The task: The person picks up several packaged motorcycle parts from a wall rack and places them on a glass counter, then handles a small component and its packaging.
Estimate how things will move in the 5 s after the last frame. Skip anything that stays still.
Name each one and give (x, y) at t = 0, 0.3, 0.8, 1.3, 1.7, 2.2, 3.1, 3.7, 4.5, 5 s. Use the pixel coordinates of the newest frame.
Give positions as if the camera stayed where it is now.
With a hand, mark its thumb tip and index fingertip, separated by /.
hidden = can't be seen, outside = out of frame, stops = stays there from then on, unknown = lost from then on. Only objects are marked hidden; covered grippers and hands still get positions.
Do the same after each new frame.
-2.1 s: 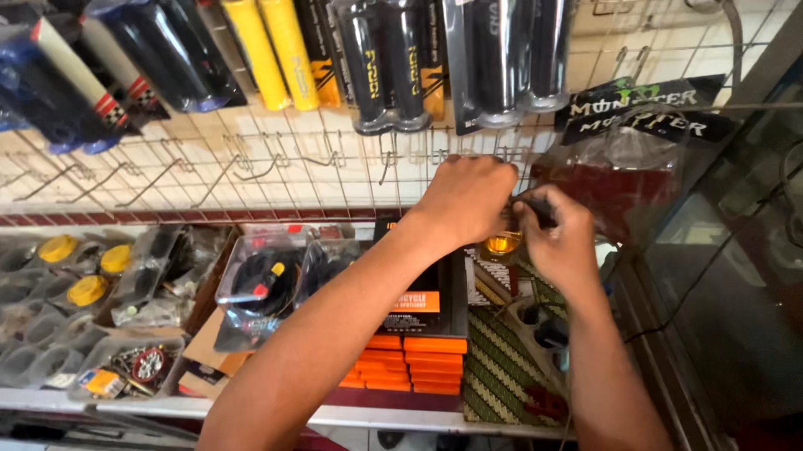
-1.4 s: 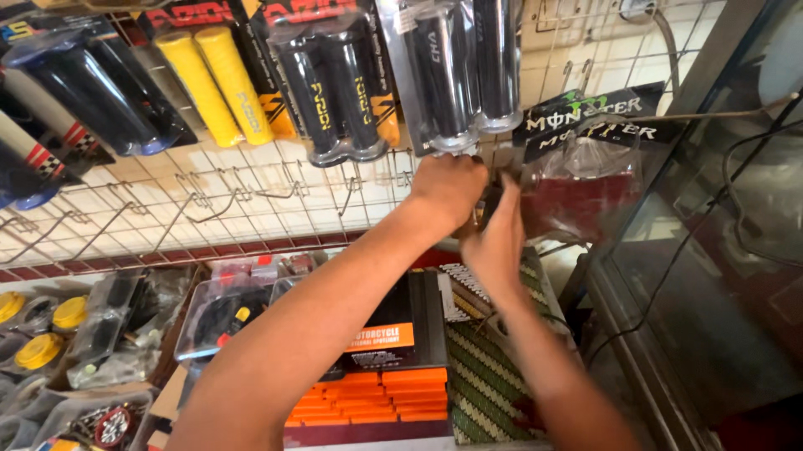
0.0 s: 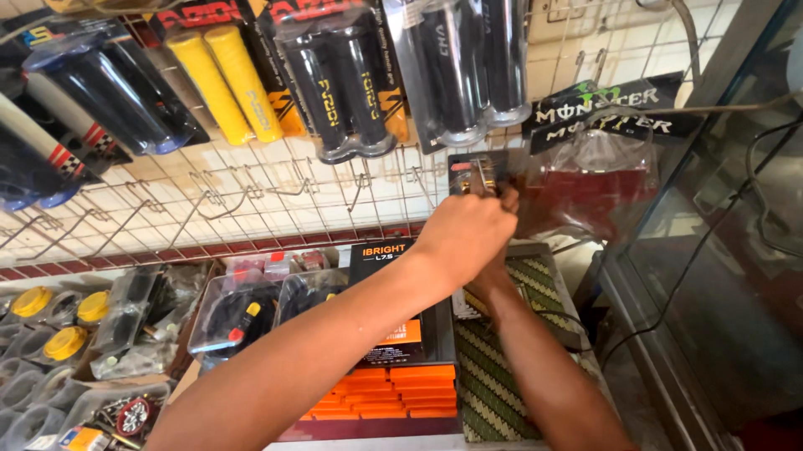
gold part in dark blister pack: (478, 179) (478, 172) (473, 158) (488, 155) stops
left hand: (484, 234)/(491, 219) (486, 234)/(491, 229) (467, 215)/(472, 181) (438, 237)/(447, 185) (352, 334)/(336, 270) outside unknown
right hand: (444, 223)/(467, 201) (449, 209)/(448, 206) (454, 203)/(465, 176) (457, 188)/(479, 166) (486, 242)/(479, 217) outside unknown

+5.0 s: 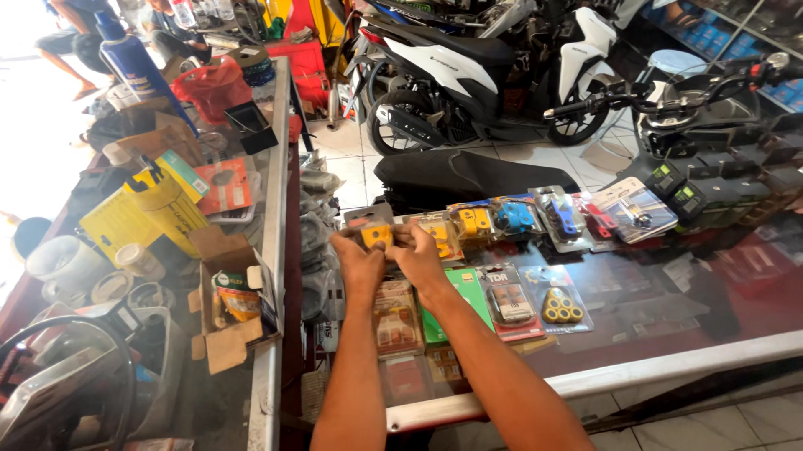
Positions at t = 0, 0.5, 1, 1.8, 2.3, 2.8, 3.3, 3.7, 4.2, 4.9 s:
gold part in dark blister pack: (374, 233) (432, 243) (609, 364) outside outside outside hidden hidden hidden hidden
left hand: (378, 244)/(350, 232) (435, 263)/(413, 225) (606, 394)/(613, 327) outside outside outside outside unknown
right hand: (389, 250)/(391, 229) (459, 240)/(474, 215) (672, 351)/(661, 352) outside outside unknown

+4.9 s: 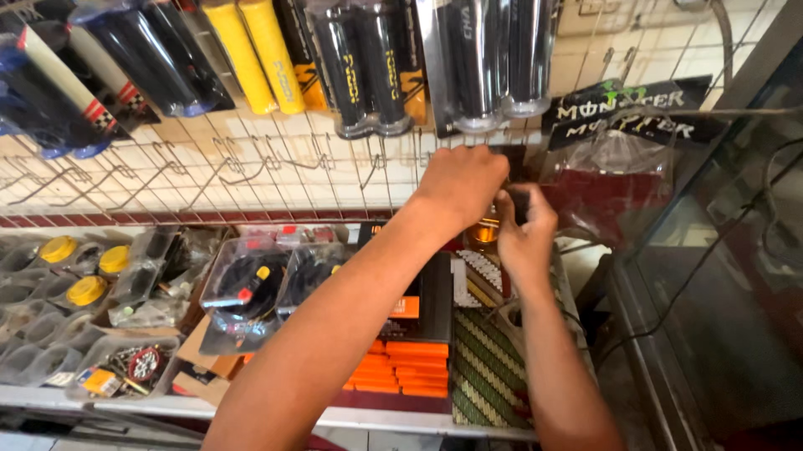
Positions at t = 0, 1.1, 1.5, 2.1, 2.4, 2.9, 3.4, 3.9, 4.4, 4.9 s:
gold part in dark blister pack: (491, 223) (497, 180) (489, 178) (482, 181) (466, 197) (466, 197) hidden hidden hidden hidden
left hand: (489, 192)/(484, 182) (492, 216)/(490, 217) (488, 218)/(488, 215) (467, 233)/(485, 197) (431, 269)/(456, 226) (327, 378)/(311, 336) outside outside unknown
right hand: (502, 194)/(500, 194) (464, 207)/(495, 185) (458, 210)/(499, 185) (460, 217)/(483, 195) (487, 257)/(495, 233) (365, 367)/(348, 340) outside outside unknown

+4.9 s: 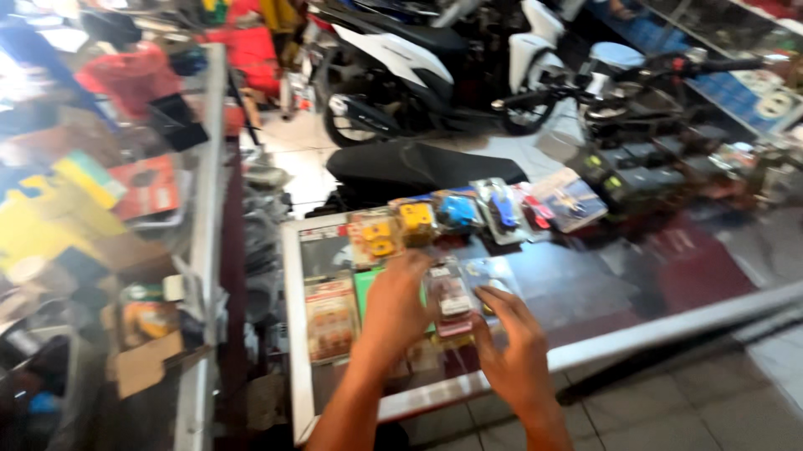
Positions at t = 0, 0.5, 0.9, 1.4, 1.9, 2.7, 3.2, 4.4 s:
gold part on beige and black card: (374, 238) (369, 226) (368, 223) (365, 223) (368, 194) (547, 299) (610, 359) outside
left hand: (439, 288)/(432, 261) (353, 210)/(352, 221) (347, 214)/(343, 216) (338, 215)/(338, 218) (337, 196)/(335, 184) (545, 257)/(555, 244) (633, 310)/(627, 307) outside
right hand: (477, 316)/(479, 287) (372, 243)/(377, 204) (371, 236)/(375, 202) (394, 227)/(396, 199) (405, 220)/(412, 190) (590, 314)/(576, 296) (664, 384)/(646, 364) outside

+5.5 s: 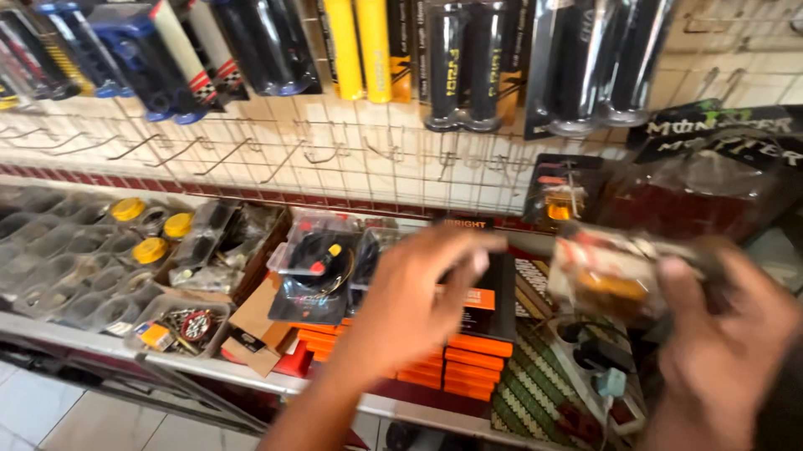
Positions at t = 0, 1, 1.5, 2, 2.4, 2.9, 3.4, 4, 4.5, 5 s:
gold part on beige and black card: (611, 276) (532, 241) (538, 251) (538, 254) (542, 254) (538, 252) (537, 255) (532, 239) (537, 222) (538, 219)
left hand: (483, 261)/(504, 245) (500, 228)/(512, 197) (501, 241)/(520, 218) (505, 248)/(517, 224) (511, 246)/(522, 220) (515, 246)/(517, 227) (501, 242)/(519, 225) (512, 244)/(514, 212) (503, 215)/(508, 206) (504, 211)/(516, 192)
right hand: (666, 268)/(668, 263) (550, 244)/(547, 238) (549, 244)/(547, 242) (555, 252)/(556, 240) (559, 252)/(584, 224) (562, 250)/(573, 234) (558, 249)/(572, 235) (538, 251)/(546, 234) (528, 257)/(535, 240) (532, 247)/(533, 235)

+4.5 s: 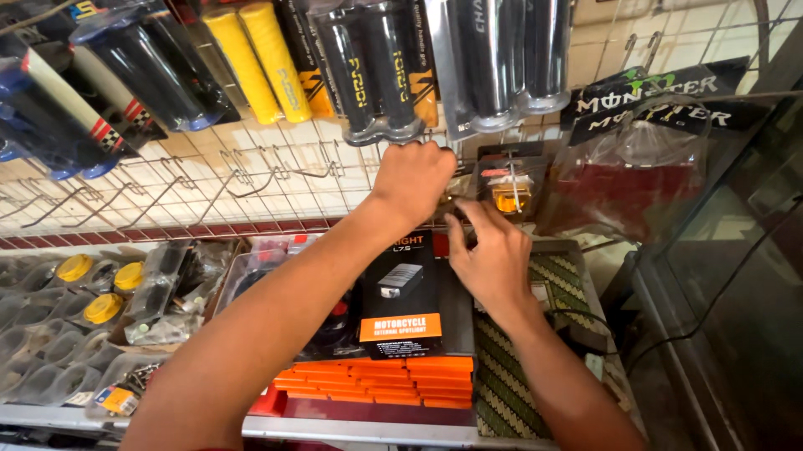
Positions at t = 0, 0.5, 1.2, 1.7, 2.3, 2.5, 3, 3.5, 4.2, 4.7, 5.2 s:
gold part on beige and black card: (459, 184) (463, 182) (462, 180) (462, 181) (464, 176) (466, 172) (466, 168) (412, 162) hidden hidden hidden
left hand: (433, 182)/(436, 173) (438, 179)/(446, 160) (436, 173)/(441, 165) (432, 174)/(438, 164) (435, 175)/(442, 166) (441, 192)/(448, 155) (443, 189)/(453, 164) (388, 209)/(393, 175) outside unknown
right hand: (452, 217)/(456, 200) (452, 207)/(451, 195) (453, 207)/(452, 195) (454, 207)/(453, 194) (454, 218)/(449, 208) (446, 214)/(441, 194) (447, 212)/(445, 194) (438, 219)/(435, 180) outside outside unknown

